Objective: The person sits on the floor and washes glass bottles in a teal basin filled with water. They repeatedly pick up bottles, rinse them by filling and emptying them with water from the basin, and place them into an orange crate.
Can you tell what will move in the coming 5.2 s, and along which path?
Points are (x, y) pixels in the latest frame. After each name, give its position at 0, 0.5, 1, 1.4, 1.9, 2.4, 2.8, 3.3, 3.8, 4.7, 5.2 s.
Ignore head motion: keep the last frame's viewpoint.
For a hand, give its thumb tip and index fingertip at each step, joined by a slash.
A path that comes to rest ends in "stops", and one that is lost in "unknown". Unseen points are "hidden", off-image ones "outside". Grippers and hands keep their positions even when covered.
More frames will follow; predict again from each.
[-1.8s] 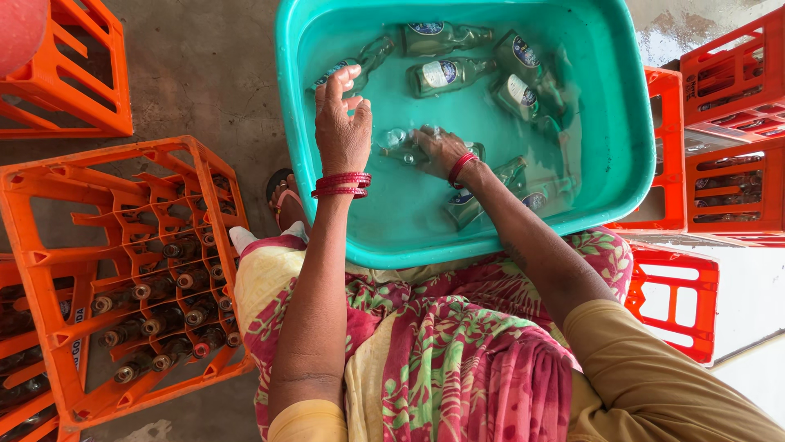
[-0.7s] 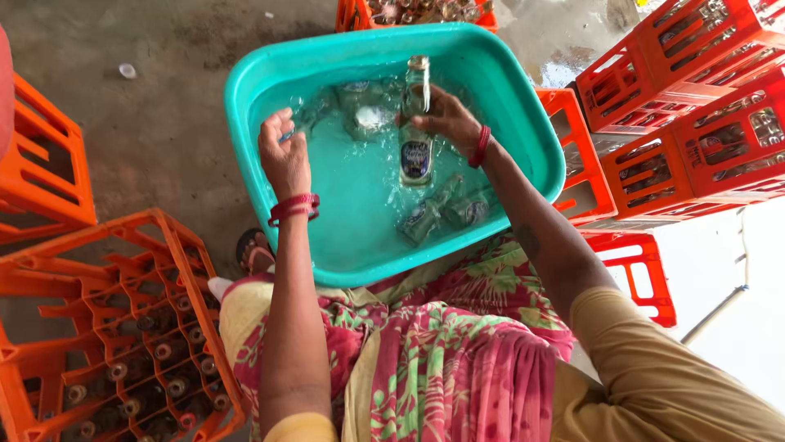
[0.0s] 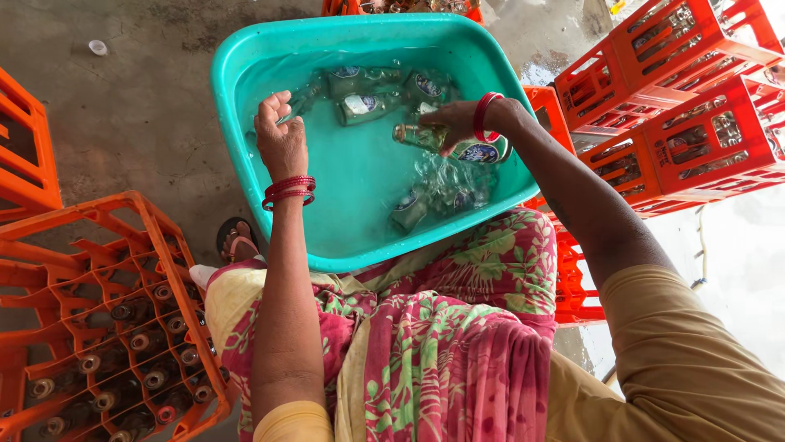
clear glass bottle with blue label: (454, 142) (456, 143) (462, 137) (464, 130) (463, 123) (470, 100) (462, 86) (419, 90) (301, 187) (125, 333) (134, 313)
clear glass bottle with blue and white label: (429, 117) (429, 117) (429, 117) (429, 117) (429, 117) (429, 117) (429, 117) (429, 117) (429, 117) (429, 117) (447, 134)
left hand: (297, 122)/(288, 97) (297, 123)/(289, 99) (299, 123)/(290, 100) (299, 124)/(291, 100) (300, 125)/(293, 101) (373, 133)/(368, 122) (394, 125)/(404, 130) (353, 111)/(355, 107) unknown
right hand: (443, 158)/(419, 130) (451, 161)/(423, 134) (458, 155)/(427, 125) (462, 149)/(428, 119) (464, 144)/(427, 114) (462, 137)/(418, 117) (434, 115)/(411, 115) (386, 107)/(367, 92) (367, 187)/(354, 162) (474, 176)/(477, 139) (453, 154)/(461, 125)

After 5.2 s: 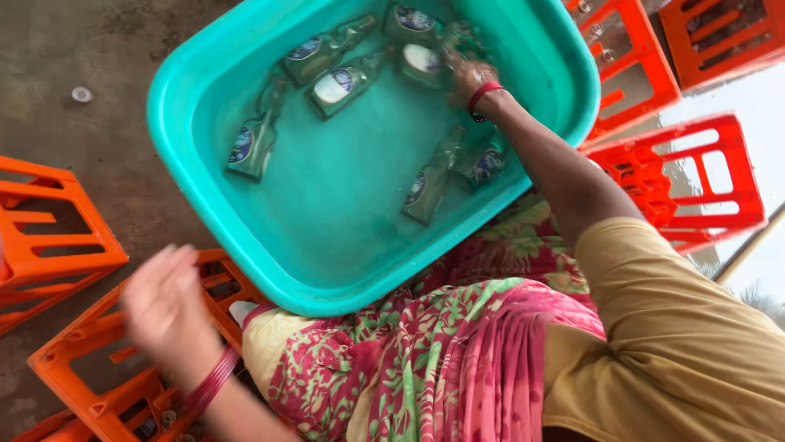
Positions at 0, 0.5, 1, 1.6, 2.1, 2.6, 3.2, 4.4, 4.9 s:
clear glass bottle with blue and white label: (437, 68) (357, 135) (317, 160) (310, 159) (324, 169) (329, 177) (333, 166) (322, 77) (344, 128)
left hand: (185, 277)/(168, 265) (336, 160)/(334, 152) (298, 156)/(286, 147) (301, 152)/(294, 148) (311, 152)/(303, 145) (291, 148)/(267, 142) (300, 140)/(291, 140) (266, 129)/(241, 108) (263, 138)/(251, 120)
right hand: (449, 94)/(450, 51) (381, 150)/(367, 124) (327, 166)/(317, 145) (316, 176)/(312, 147) (329, 170)/(323, 152) (341, 187)/(330, 153) (336, 166)/(328, 149) (342, 60)/(336, 51) (359, 116)/(359, 103)

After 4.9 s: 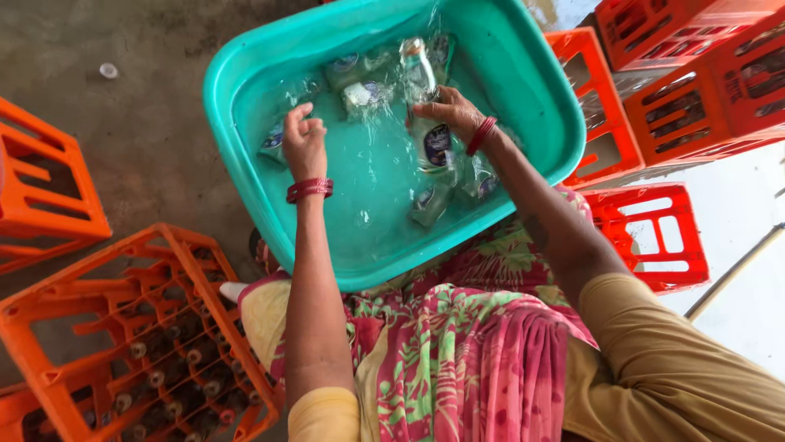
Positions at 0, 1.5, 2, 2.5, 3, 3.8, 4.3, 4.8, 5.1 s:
clear glass bottle with blue and white label: (427, 108) (487, 89) (496, 79) (497, 74) (501, 69) (501, 64) (474, 67) (387, 124) (358, 154)
left hand: (318, 125)/(311, 107) (292, 115)/(288, 99) (291, 117)/(289, 100) (294, 116)/(290, 99) (294, 115)/(291, 98) (298, 115)/(294, 99) (398, 147)/(402, 141) (367, 129)/(362, 109) (347, 134)/(342, 129)
right hand: (418, 115)/(413, 108) (476, 116)/(466, 79) (484, 109)/(469, 70) (487, 105)/(473, 65) (491, 103)/(475, 61) (489, 98)/(471, 62) (466, 97)/(446, 67) (369, 133)/(349, 92) (368, 131)/(356, 121)

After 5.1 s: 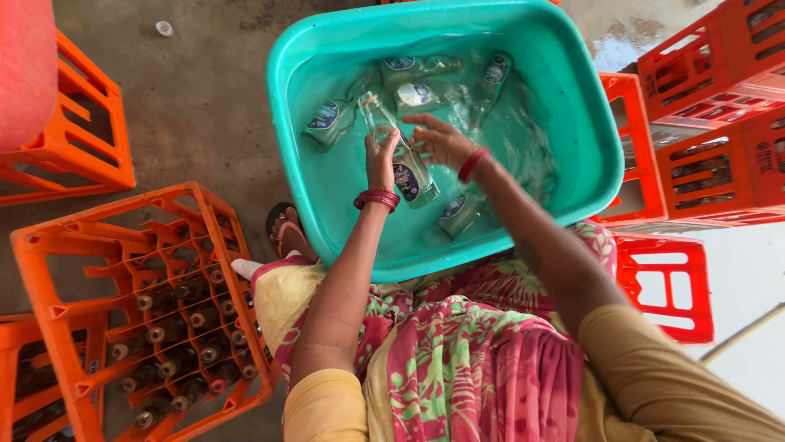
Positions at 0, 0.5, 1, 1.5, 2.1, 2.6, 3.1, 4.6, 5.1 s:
clear glass bottle with blue and white label: (400, 152) (393, 167) (397, 176) (390, 220) (389, 226) (378, 215) (384, 213) (410, 202) (413, 203)
left hand: (395, 130)/(389, 125) (397, 148)/(387, 140) (398, 165)/(382, 140) (371, 173)/(360, 147) (435, 155)/(451, 124) (400, 137)/(405, 113) (398, 141)/(401, 119) (364, 90)/(345, 58) unknown
right hand: (417, 131)/(406, 120) (393, 131)/(386, 140) (389, 136)/(387, 137) (372, 198)/(374, 178) (351, 211)/(361, 186) (366, 209)/(370, 182) (371, 205)/(377, 180) (394, 190)/(404, 163) (389, 189)/(410, 162)

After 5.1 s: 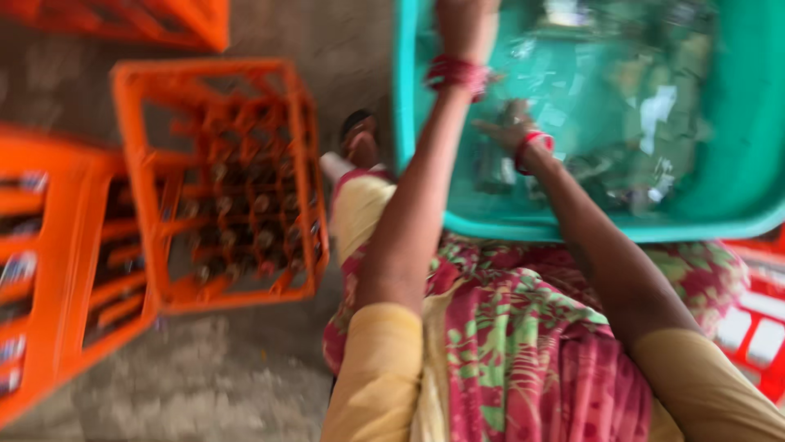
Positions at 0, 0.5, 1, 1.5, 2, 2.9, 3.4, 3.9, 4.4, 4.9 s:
clear glass bottle with blue and white label: (497, 150) (496, 143) (517, 33) (615, 17) (660, 18) (638, 25) (720, 36) (744, 32) (754, 23) (760, 15)
right hand: (476, 127)/(509, 102) (476, 124)/(499, 111) (505, 25)/(530, 2) outside (696, 5)/(658, 8) outside/(627, 7) (676, 51)/outside (693, 57)/outside (705, 55)/outside (714, 57)/outside

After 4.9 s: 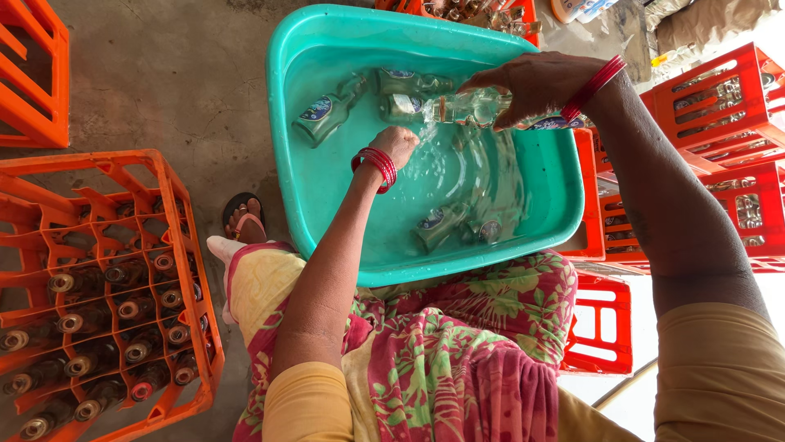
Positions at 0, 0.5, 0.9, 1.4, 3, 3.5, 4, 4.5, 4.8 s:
clear glass bottle with blue and white label: (513, 108) (521, 109) (519, 94) (529, 89) (4, 194) (1, 277) (18, 283) hidden hidden
clear glass bottle with blue label: (444, 222) (444, 222) (444, 222) (444, 222) (444, 222) (444, 222) (444, 222) (452, 213) (399, 190)
left hand: (414, 139)/(416, 141) (417, 144)/(415, 149) (415, 145)/(414, 146) (413, 142)/(415, 143) outside outside outside (180, 158)/(174, 146) (370, 170)/(351, 144)
right hand: (496, 132)/(462, 85) (500, 132)/(465, 85) (506, 129)/(466, 86) (507, 130)/(466, 91) (419, 185)/(397, 140) (486, 233)/(473, 201) (491, 238)/(492, 211) (433, 191)/(458, 166) (375, 198)/(396, 170)

